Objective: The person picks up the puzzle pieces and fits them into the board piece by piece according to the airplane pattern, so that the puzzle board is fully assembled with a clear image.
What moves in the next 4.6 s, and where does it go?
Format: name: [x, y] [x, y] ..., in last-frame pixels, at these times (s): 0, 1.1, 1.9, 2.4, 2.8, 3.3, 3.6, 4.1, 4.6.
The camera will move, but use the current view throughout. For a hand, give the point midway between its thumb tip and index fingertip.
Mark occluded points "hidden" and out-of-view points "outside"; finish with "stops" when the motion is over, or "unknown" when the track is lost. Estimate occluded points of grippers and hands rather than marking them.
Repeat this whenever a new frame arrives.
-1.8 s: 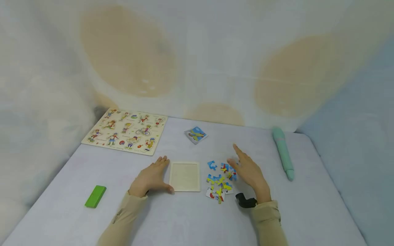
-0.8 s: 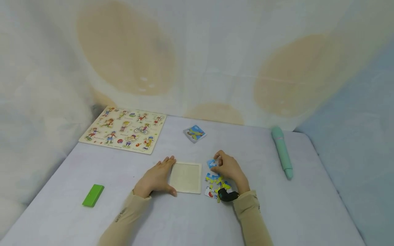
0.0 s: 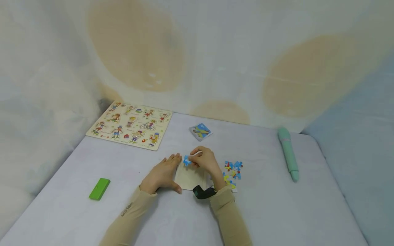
blue corner puzzle piece with red airplane tail: [228, 165] [228, 165] [229, 165] [228, 164] [227, 163] [206, 165] [199, 168] stops
right hand: [191, 156] [194, 157] [231, 167] [229, 166] [228, 163] [211, 162] [202, 164] [204, 164] [223, 159]

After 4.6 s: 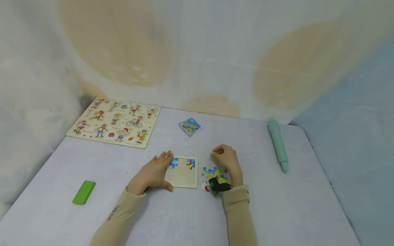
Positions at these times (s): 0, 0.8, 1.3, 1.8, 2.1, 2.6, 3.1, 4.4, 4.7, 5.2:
blue edge puzzle piece with cloud: [229, 158] [228, 158] [227, 159] [220, 150] [211, 148] [191, 155] [182, 161] stops
right hand: [213, 154] [229, 157] [229, 155] [224, 151] [216, 149] [195, 151] [187, 155] [185, 162] stops

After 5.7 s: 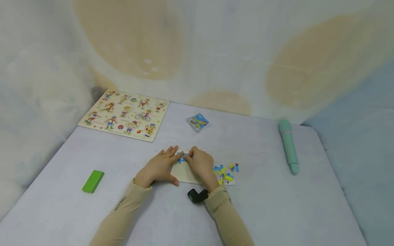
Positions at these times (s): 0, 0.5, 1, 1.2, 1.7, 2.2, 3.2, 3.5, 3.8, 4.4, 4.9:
blue and yellow airplane nose puzzle piece: [218, 169] [218, 169] [216, 170] [212, 171] [203, 162] [190, 165] [180, 164] stops
right hand: [188, 157] [213, 158] [215, 171] [214, 170] [209, 160] [193, 163] [186, 163] [186, 163] [185, 162] [221, 150] [224, 165]

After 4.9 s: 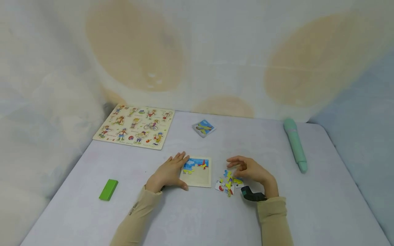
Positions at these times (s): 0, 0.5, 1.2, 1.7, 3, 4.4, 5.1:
yellow airplane fuselage puzzle piece: [228, 175] [229, 175] [225, 157] [197, 168] [195, 171] stops
right hand: [231, 167] [229, 175] [224, 156] [200, 164] [198, 165] [244, 164] [244, 164]

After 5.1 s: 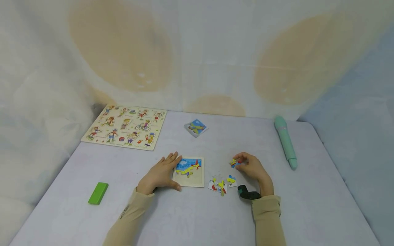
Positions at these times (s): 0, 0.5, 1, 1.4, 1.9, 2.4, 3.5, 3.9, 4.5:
blue edge puzzle piece with red and yellow tips: [235, 163] [227, 157] [212, 161] [202, 167] [199, 170] stops
right hand: [236, 163] [230, 156] [215, 158] [205, 163] [203, 165] [201, 167] [203, 167] [219, 170] [216, 183]

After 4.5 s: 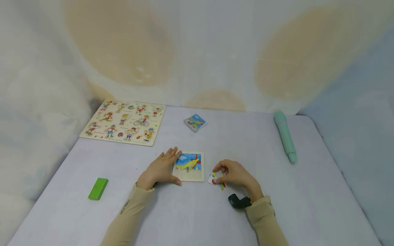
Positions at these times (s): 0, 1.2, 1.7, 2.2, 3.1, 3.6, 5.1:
white corner puzzle piece with red spot: [213, 179] [211, 181] [209, 179] [196, 160] [181, 171] stops
right hand: [216, 178] [214, 179] [213, 176] [199, 156] [183, 165] [181, 168] [222, 180]

